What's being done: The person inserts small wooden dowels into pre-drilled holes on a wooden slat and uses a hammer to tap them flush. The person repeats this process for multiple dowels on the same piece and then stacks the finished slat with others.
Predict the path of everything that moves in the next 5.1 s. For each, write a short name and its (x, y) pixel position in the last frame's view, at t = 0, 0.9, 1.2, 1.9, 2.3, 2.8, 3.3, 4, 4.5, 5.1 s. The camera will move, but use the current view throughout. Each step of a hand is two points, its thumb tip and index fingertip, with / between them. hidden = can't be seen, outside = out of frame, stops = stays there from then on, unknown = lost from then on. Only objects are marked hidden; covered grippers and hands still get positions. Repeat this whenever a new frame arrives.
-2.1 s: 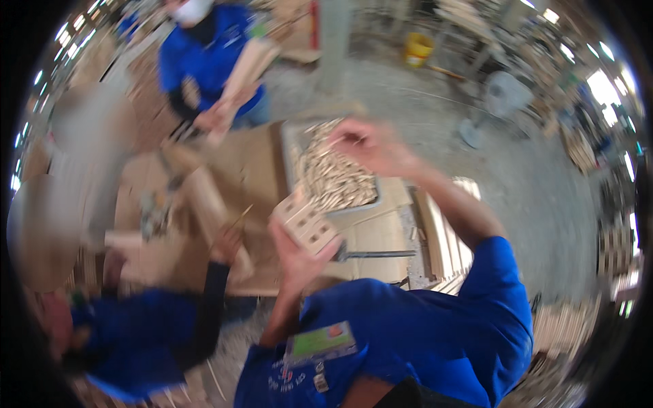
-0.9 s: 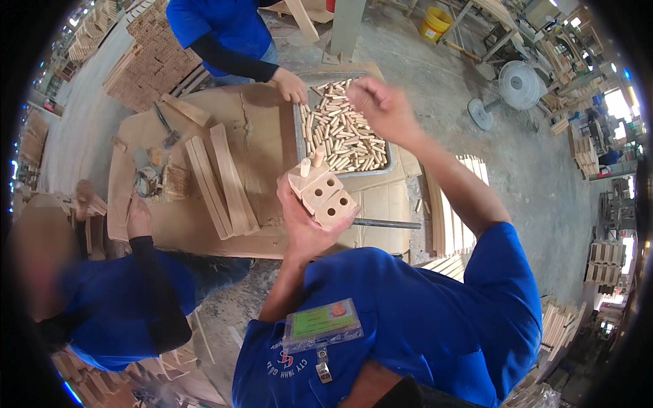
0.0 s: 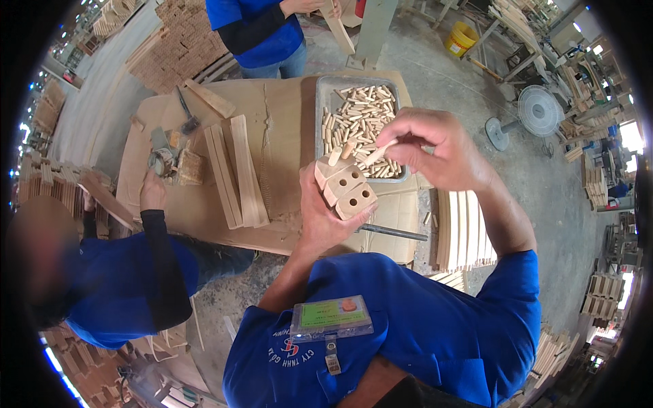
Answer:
bundle of three curved wooden slats: (345, 188) (335, 192) (330, 193) (346, 182) (348, 185) (336, 188) (321, 194) (343, 179) (340, 184) (333, 178)
small wooden dowel: (335, 157) (319, 162) (314, 164) (334, 150) (341, 154) (322, 158) (300, 165) (331, 150) (327, 152) (319, 148)
small wooden dowel: (375, 155) (346, 175) (341, 178) hidden hidden (343, 170) (328, 179) (356, 162) (354, 166) (347, 161)
small wooden dowel: hidden hidden hidden (350, 172) (349, 176) (335, 180) (314, 186) (345, 168) (342, 172) (333, 169)
left hand: (374, 208)/(327, 162) (366, 208)/(318, 167) (363, 210)/(315, 172) (373, 200)/(326, 154) (376, 202)/(331, 157) (366, 205)/(315, 162) (352, 208)/(300, 171) (373, 198)/(323, 152) (372, 200)/(320, 154) (364, 196)/(312, 153)
right hand: (389, 150)/(384, 141) (387, 121)/(381, 123) (374, 157)/(376, 153) (377, 175)/(370, 165) (375, 177)/(363, 168) (365, 140)/(361, 130) (358, 150)/(359, 145) (389, 183)/(381, 171) (391, 186)/(379, 168) (372, 176)/(361, 156)

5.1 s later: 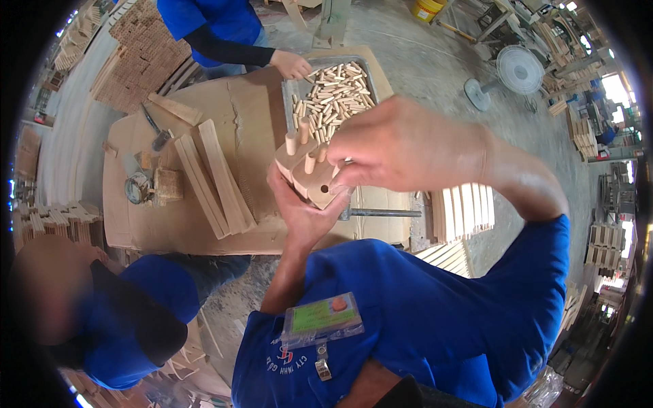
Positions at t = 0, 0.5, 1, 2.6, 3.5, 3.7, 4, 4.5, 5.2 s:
bundle of three curved wooden slats: (310, 173) (290, 183) (308, 173) (285, 188) (281, 201) (284, 202) (290, 188) (295, 186) (301, 190)
black rubber mallet: (369, 212) (369, 212) (369, 212) (369, 212) (369, 212) (369, 209) (371, 228) (546, 180) (360, 175)
small wooden dowel: (291, 144) (261, 157) (285, 141) (248, 168) (257, 175) (259, 173) (266, 158) (273, 153) (281, 157)
small wooden dowel: (322, 153) (295, 163) (316, 149) (284, 171) (284, 185) (288, 183) (294, 166) (302, 161) (310, 167)
small wooden dowel: (309, 163) (281, 175) (305, 158) (271, 184) (272, 197) (275, 194) (283, 177) (291, 173) (299, 179)
small wooden dowel: (337, 171) (309, 181) (334, 164) (312, 179) (299, 203) (302, 200) (313, 182) (321, 176) (326, 192)
small wooden dowel: hidden hidden (366, 137) (300, 191) (288, 217) (290, 215) (303, 195) (311, 190) (317, 202)
left hand: (347, 187)/(283, 150) (332, 190)/(268, 165) (345, 182)/(284, 150) (321, 200)/(258, 172) (323, 215)/(250, 185) (322, 212)/(252, 179) (332, 198)/(275, 168) (333, 197)/(272, 163) (336, 200)/(271, 162)
right hand: (349, 172)/(335, 150) (375, 140)/(371, 136) (374, 136)/(370, 131) (313, 204)/(287, 186) (333, 210)/(325, 188) (359, 213)/(359, 201) (355, 227)/(355, 227) (461, 242)/(450, 216) (381, 214)/(375, 186)

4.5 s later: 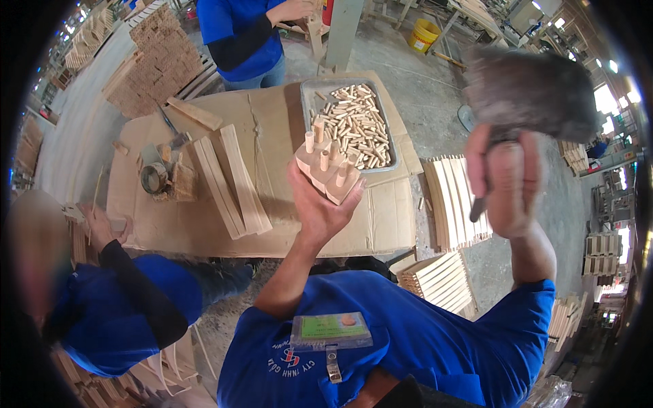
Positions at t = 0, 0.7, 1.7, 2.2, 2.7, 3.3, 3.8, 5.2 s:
bundle of three curved wooden slats: (328, 171) (333, 175) (345, 171) (342, 169) (352, 177) (359, 177) (359, 181) (345, 189)
black rubber mallet: (520, 112) (393, 146) (426, 118) (445, 96) (506, 81) (514, 122) (470, 104) (483, 63)
small wooden dowel: (309, 142) (317, 145) (334, 141) (332, 138) (344, 149) (352, 151) (352, 155) (331, 167)
small wooden dowel: (335, 150) (342, 154) (357, 149) (354, 148) hidden hidden hidden hidden
small wooden dowel: (324, 160) (332, 165) (348, 161) (345, 158) (356, 167) (365, 171) (365, 175) (344, 185)
small wooden dowel: (351, 163) (356, 176) hidden hidden hidden hidden hidden hidden
small wooden dowel: (342, 175) (347, 185) (362, 179) (357, 179) (367, 188) (375, 191) (377, 195) (355, 204)
left hand: (360, 183)/(309, 150) (363, 186)/(309, 148) (368, 184)/(323, 147) (369, 182)/(322, 145) (375, 188)/(331, 152) (380, 192)/(337, 154) (379, 194)/(340, 156) (372, 204)/(333, 164)
right hand: (480, 156)/(468, 152) (411, 178)/(404, 157) (444, 159)/(431, 144) (443, 142)/(437, 119) (483, 132)/(471, 114) (450, 171)/(447, 160) (458, 147)/(450, 119) (443, 120)/(433, 103)

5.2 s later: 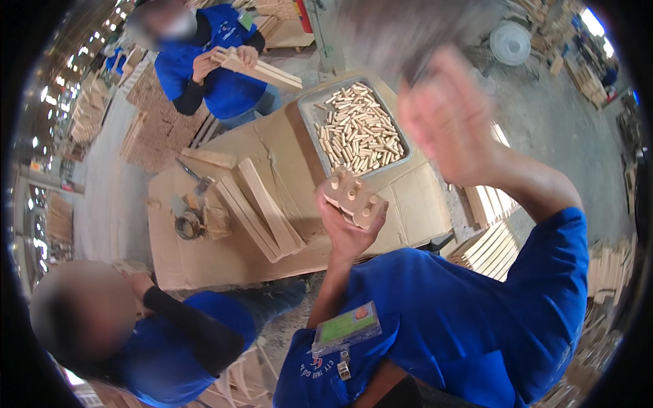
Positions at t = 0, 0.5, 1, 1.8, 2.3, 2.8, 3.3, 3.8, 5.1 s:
bundle of three curved wooden slats: (353, 200) (346, 204) (348, 202) (298, 188) (376, 204) (348, 192) (326, 192) (345, 186) (365, 175)
black rubber mallet: (408, 41) (363, 170) (377, 174) (447, 167) (423, 183) (386, 170) (362, 170) (479, 67) (497, 102)
left hand: (384, 206)/(335, 179) (378, 209)/(326, 185) (380, 208)/(331, 182) (300, 179)/(273, 171) (339, 195)/(366, 186) (340, 209)/(313, 193) (361, 193)/(313, 175) (380, 193)/(331, 173) (392, 191)/(346, 165)
right hand: (391, 122)/(383, 103) (392, 173)/(394, 160) (401, 188)/(401, 173) (432, 181)/(432, 177) (409, 225)/(401, 180) (373, 215)/(365, 165) (358, 197)/(347, 179) (442, 138)/(440, 124) (446, 155)/(440, 142)

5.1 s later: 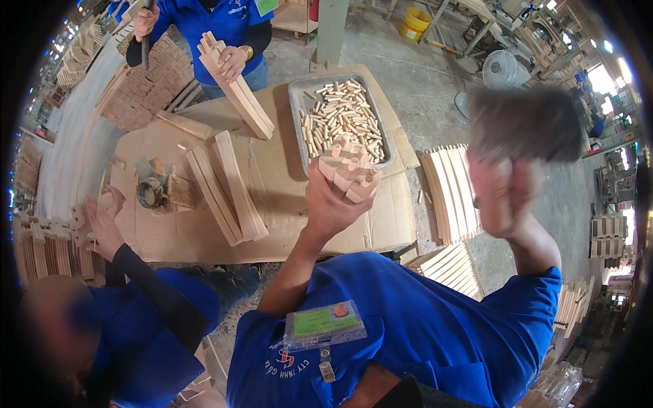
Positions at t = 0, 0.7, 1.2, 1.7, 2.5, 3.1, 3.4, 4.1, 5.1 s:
bundle of three curved wooden slats: (349, 171) (365, 179) (358, 178) (360, 178) (312, 194) (256, 183) (338, 191) (468, 189) (470, 181)
black rubber mallet: (519, 133) (428, 110) (472, 71) (430, 117) (371, 202) (356, 211) (362, 213) stops
left hand: (373, 192)/(332, 157) (382, 200)/(348, 162) (383, 201)/(345, 157) (383, 201)/(349, 159) (337, 214)/(321, 187) (242, 180)/(236, 156) (329, 171)/(329, 162) (478, 190)/(468, 185) (444, 194)/(423, 189)
right hand: (448, 168)/(446, 154) (433, 143)/(433, 133) (443, 122)/(452, 127) (414, 148)/(416, 136) (371, 215)/(372, 208) (339, 223)/(340, 211) (419, 224)/(404, 208) (470, 232)/(477, 226) (473, 207)/(476, 200)

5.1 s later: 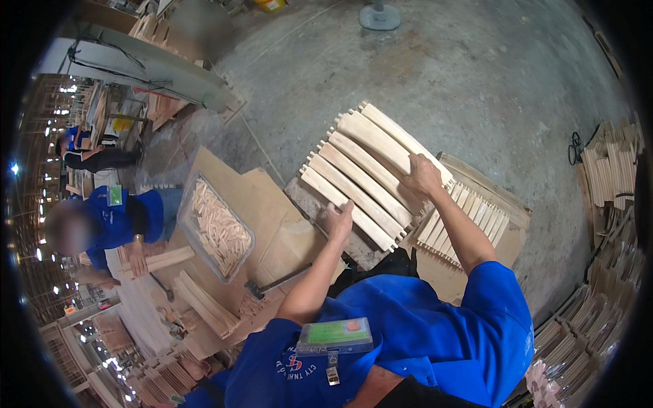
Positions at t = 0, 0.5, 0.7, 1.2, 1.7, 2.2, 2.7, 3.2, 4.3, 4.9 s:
bundle of three curved wooden slats: (386, 149) (390, 147) (382, 147) (399, 148) (399, 148) (399, 148) (399, 148) (399, 148) hidden hidden
left hand: (351, 201)/(334, 203) (362, 203)/(349, 206) (367, 204)/(351, 206) (353, 226)/(345, 222) (325, 275)/(324, 262) (317, 300)/(318, 287) (379, 322)/(380, 310) (424, 369)/(425, 361) (506, 352)/(504, 349) (514, 371)/(515, 363)
right hand: (406, 180)/(409, 165) (406, 163)/(411, 147) (408, 163)/(414, 155) (428, 188)/(444, 173) (404, 279)/(405, 285) (388, 282)/(388, 284) (403, 346)/(401, 346) (402, 380)/(399, 376) (455, 390)/(453, 386) (475, 400)/(472, 397)

